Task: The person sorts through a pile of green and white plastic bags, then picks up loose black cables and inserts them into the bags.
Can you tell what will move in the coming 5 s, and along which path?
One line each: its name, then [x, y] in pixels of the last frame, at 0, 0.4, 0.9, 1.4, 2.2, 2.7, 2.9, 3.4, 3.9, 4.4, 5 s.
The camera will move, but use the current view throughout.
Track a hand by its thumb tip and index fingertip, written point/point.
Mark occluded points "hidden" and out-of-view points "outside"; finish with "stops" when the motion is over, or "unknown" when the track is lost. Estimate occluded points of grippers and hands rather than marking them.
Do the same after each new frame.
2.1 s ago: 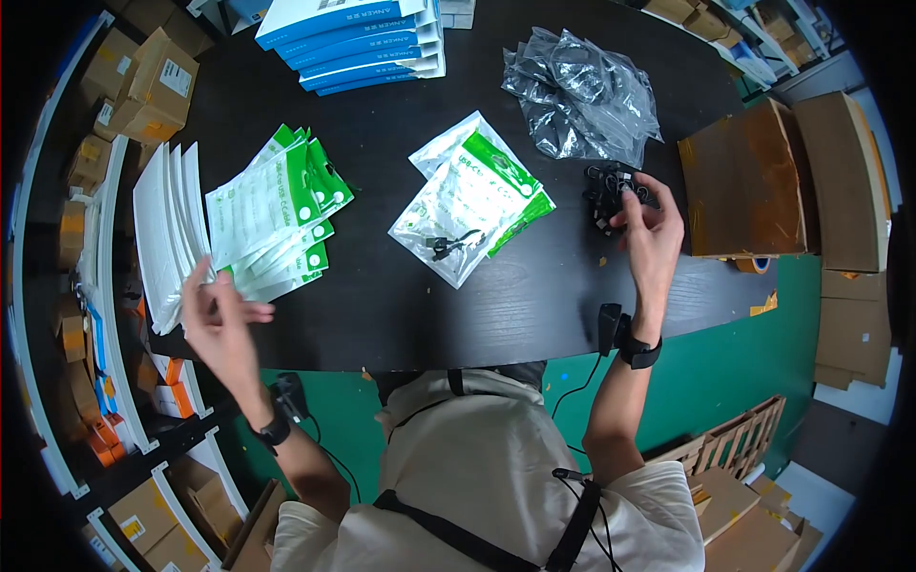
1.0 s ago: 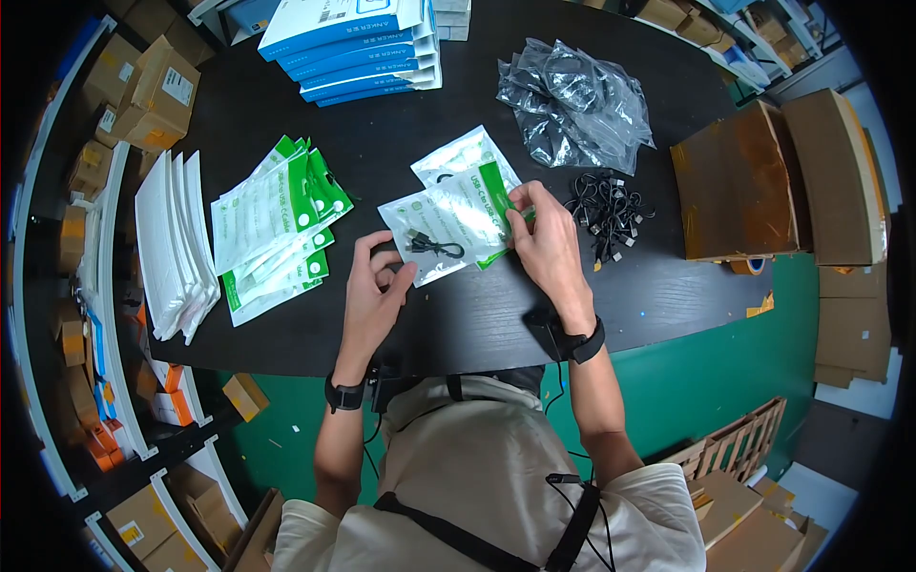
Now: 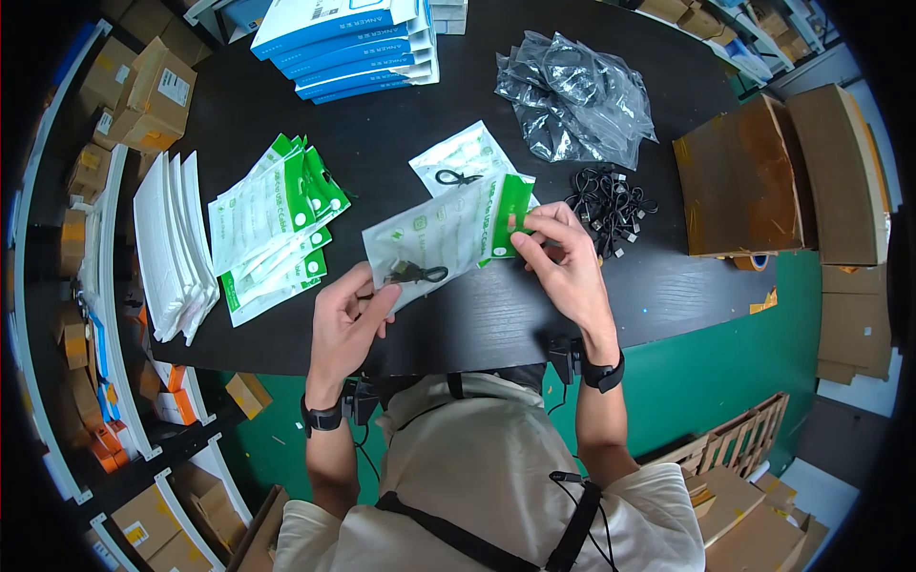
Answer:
green and white plastic bag: [448, 236] [439, 232] [443, 242] [427, 249] [412, 247] [398, 231] [378, 227] [254, 218] stops
green and white plastic bag: [467, 166] [467, 166] [467, 166] [467, 166] [467, 166] [467, 166] [467, 166] [467, 166] [467, 166] [462, 195] [459, 256]
coiled black USB cable: [417, 272] [398, 262] [400, 265] [384, 268] [445, 276] [513, 319] [512, 316] [512, 304] [617, 222] hidden hidden
coiled black USB cable: [458, 177] [458, 177] [458, 177] [458, 177] [458, 177] [458, 177] [458, 177] [458, 177] [458, 177] [455, 179] [437, 265]
left hand: [395, 289]/[399, 273] [375, 272]/[380, 263] [372, 269]/[380, 264] [347, 278]/[352, 271] [336, 279]/[340, 270] [329, 246]/[338, 244] [312, 248]/[324, 246] [206, 256]/[195, 248] [239, 261]/[222, 244] [442, 269]/[431, 243] [401, 242]/[386, 214]
right hand: [521, 237]/[517, 229] [521, 242]/[511, 242] [523, 263]/[505, 251] [515, 268]/[493, 256] [469, 273]/[458, 256] [472, 259]/[459, 256] [478, 257]/[469, 250] [515, 323]/[514, 293] [617, 224]/[618, 200] [512, 212]/[520, 180] [504, 238]/[496, 230]

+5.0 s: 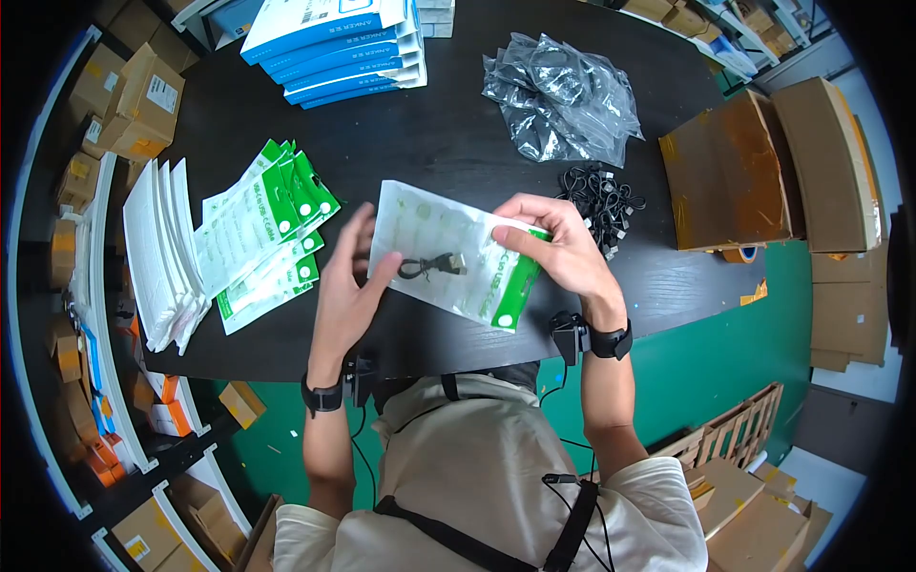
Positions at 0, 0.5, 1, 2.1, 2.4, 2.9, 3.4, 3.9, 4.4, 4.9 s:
green and white plastic bag: [455, 255] [453, 272] [455, 274] [444, 257] [445, 255] [424, 247] [425, 249] [420, 247] [388, 244] [406, 253]
coiled black USB cable: [431, 266] [421, 281] [420, 282] [416, 275] [418, 275] [396, 279] [413, 292] [427, 280] [521, 220] [590, 224]
left hand: [393, 244]/[378, 217] [387, 272]/[401, 269] [388, 272]/[401, 270] [381, 272]/[385, 264] [384, 270]/[387, 259] [358, 267]/[352, 256] [363, 263]/[351, 257] [354, 262]/[347, 250] [319, 255]/[324, 247] [340, 257]/[345, 250]
right hand: [496, 237]/[487, 230] [535, 283]/[505, 240] [536, 277]/[496, 239] [505, 246]/[501, 232] [480, 280]/[469, 246] [461, 290]/[448, 259] [460, 300]/[447, 258] [461, 287]/[450, 266] [539, 235]/[536, 212] [582, 228]/[592, 217]

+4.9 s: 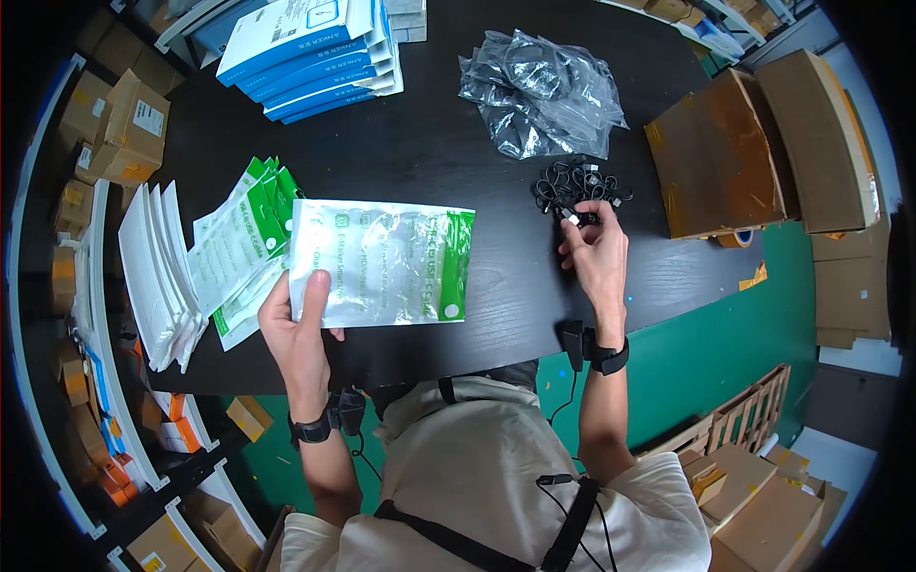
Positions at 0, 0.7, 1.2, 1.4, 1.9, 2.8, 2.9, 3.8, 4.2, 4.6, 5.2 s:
green and white plastic bag: [381, 263] [397, 297] [431, 358] [420, 331] [415, 210] [412, 164] [412, 165] [412, 174] [415, 181] [426, 204] [418, 199]
coiled black USB cable: [575, 219] [559, 227] [559, 227] [565, 228] [567, 195] [515, 141] [514, 132] [461, 158] [436, 177] [405, 207] [388, 206]
left hand: [320, 271]/[326, 263] [336, 296]/[344, 289] [396, 348]/[400, 334] [390, 320]/[391, 306] [388, 211]/[396, 188] [368, 177]/[384, 165] [367, 181]/[384, 169] [373, 185]/[389, 171] [375, 188]/[393, 178] [384, 197]/[406, 193] [385, 195]/[406, 189]
right hand: [567, 224]/[576, 212] [546, 246]/[550, 221] [496, 313]/[491, 298] [549, 245]/[556, 234] [556, 222]/[567, 209] [514, 140]/[516, 129] [523, 137]/[526, 127] [495, 163]/[487, 144] [492, 190]/[472, 170] [490, 249]/[442, 210] [469, 211]/[434, 200]

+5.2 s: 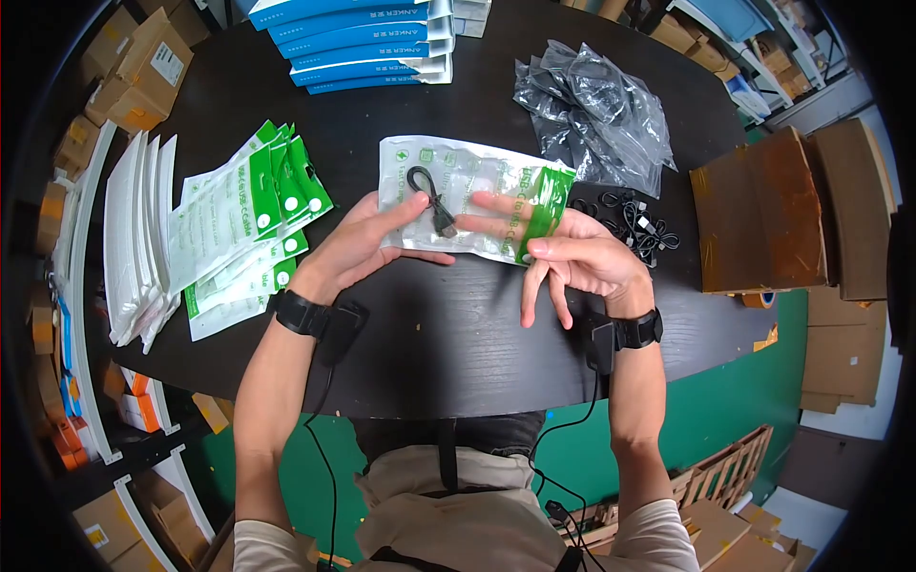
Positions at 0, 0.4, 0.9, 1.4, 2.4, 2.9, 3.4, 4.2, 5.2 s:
green and white plastic bag: [223, 217] [223, 217] [223, 217] [236, 209] [413, 222] [397, 224] [402, 231] [411, 241] [495, 174]
green and white plastic bag: [475, 197] [494, 157] [455, 169] stops
coiled black USB cable: [431, 200] [467, 164] [443, 166] stops
coiled black USB cable: hidden hidden hidden [605, 203] [556, 224] [500, 214] [502, 228] [476, 246] [472, 176]
left hand: [422, 189]/[443, 188] [426, 191]/[425, 179] [272, 179]/[246, 180] [265, 185]/[252, 193] [478, 249]/[466, 257] [472, 251]/[461, 255] [473, 239]/[463, 246] [480, 249]/[469, 259] [399, 166]/[397, 145]
right hand: [531, 226]/[482, 206] [553, 173]/[538, 161] [527, 198]/[519, 165] [588, 187]/[581, 169] [549, 200]/[546, 198] [512, 227]/[498, 204] [516, 234]/[503, 224] [490, 255]/[481, 234] [536, 195]/[523, 168]

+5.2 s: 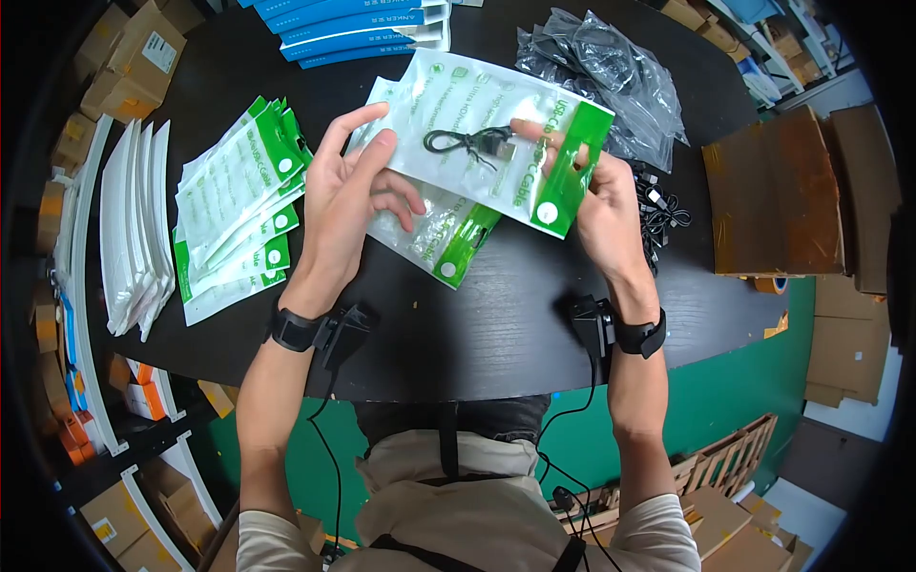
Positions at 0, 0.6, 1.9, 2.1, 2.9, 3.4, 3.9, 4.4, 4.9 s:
green and white plastic bag: [494, 140] [409, 95] stops
green and white plastic bag: [429, 229] [431, 207] [405, 220] [405, 217] [414, 220] [405, 217] [421, 226] [439, 234] [514, 156]
coiled black USB cable: [469, 143] [396, 84] stops
coiled black USB cable: hidden hidden [593, 185] [581, 190] [491, 222] [485, 230] [483, 233] [492, 191] [501, 146]
left hand: [388, 133]/[387, 112] [366, 125]/[353, 99] [464, 241]/[449, 243] [469, 238]/[453, 241] [473, 229]/[461, 234] [470, 224]/[459, 231] [478, 235]/[467, 242] [490, 257]/[481, 259] [481, 256]/[484, 262]
right hand: [539, 162]/[524, 132] [514, 187]/[509, 170] [602, 196]/[612, 188] [590, 196]/[599, 185] [502, 224]/[492, 206] [498, 246]/[481, 207] [496, 230]/[491, 209] [501, 231]/[493, 223] [561, 164]/[565, 153]

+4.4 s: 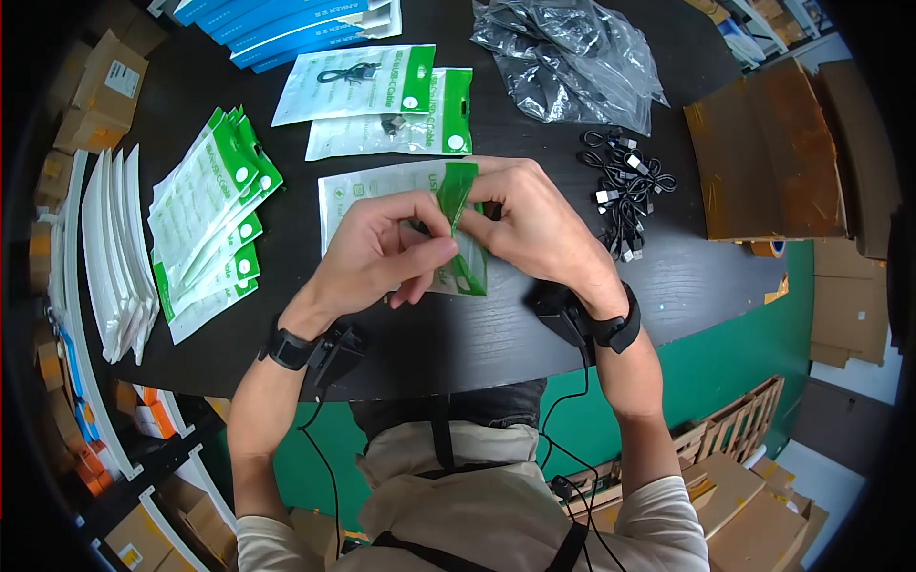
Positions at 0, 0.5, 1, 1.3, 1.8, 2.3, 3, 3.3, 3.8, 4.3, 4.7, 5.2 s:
green and white plastic bag: [401, 225] [470, 134] [465, 128] [523, 61] [508, 93] [452, 109] [379, 43] [375, 77] stops
green and white plastic bag: [202, 190] [202, 190] [202, 190] [202, 190] [202, 190] [202, 190] [202, 190] [202, 190] [186, 197] [198, 193] [367, 211] [375, 203]
coiled black USB cable: [457, 173] [461, 125] [439, 125] [523, 34] [451, 73] [410, 99] [338, 58] [338, 74] stops
coiled black USB cable: hidden hidden hidden hidden hidden hidden hidden hidden hidden [646, 173] [673, 157] [498, 118]
left hand: [448, 245]/[440, 248] [436, 245]/[443, 251] [440, 225]/[468, 211] [443, 249]/[465, 244] [444, 252]/[463, 246] [446, 254]/[465, 248] [450, 269]/[470, 253] [440, 255]/[460, 247] [253, 165]/[237, 163] [248, 208]/[257, 180] [435, 250]/[439, 190] [437, 232]/[433, 236]
right hand: [461, 215]/[451, 207] [514, 136]/[520, 123] [505, 139]/[482, 116] [582, 106]/[570, 88] [570, 121]/[542, 100] [509, 149]/[481, 138] [377, 21]/[359, 23] [439, 70]/[423, 64] [675, 159]/[673, 143] [657, 182]/[660, 155] [677, 166]/[677, 147] [519, 129]/[513, 108]

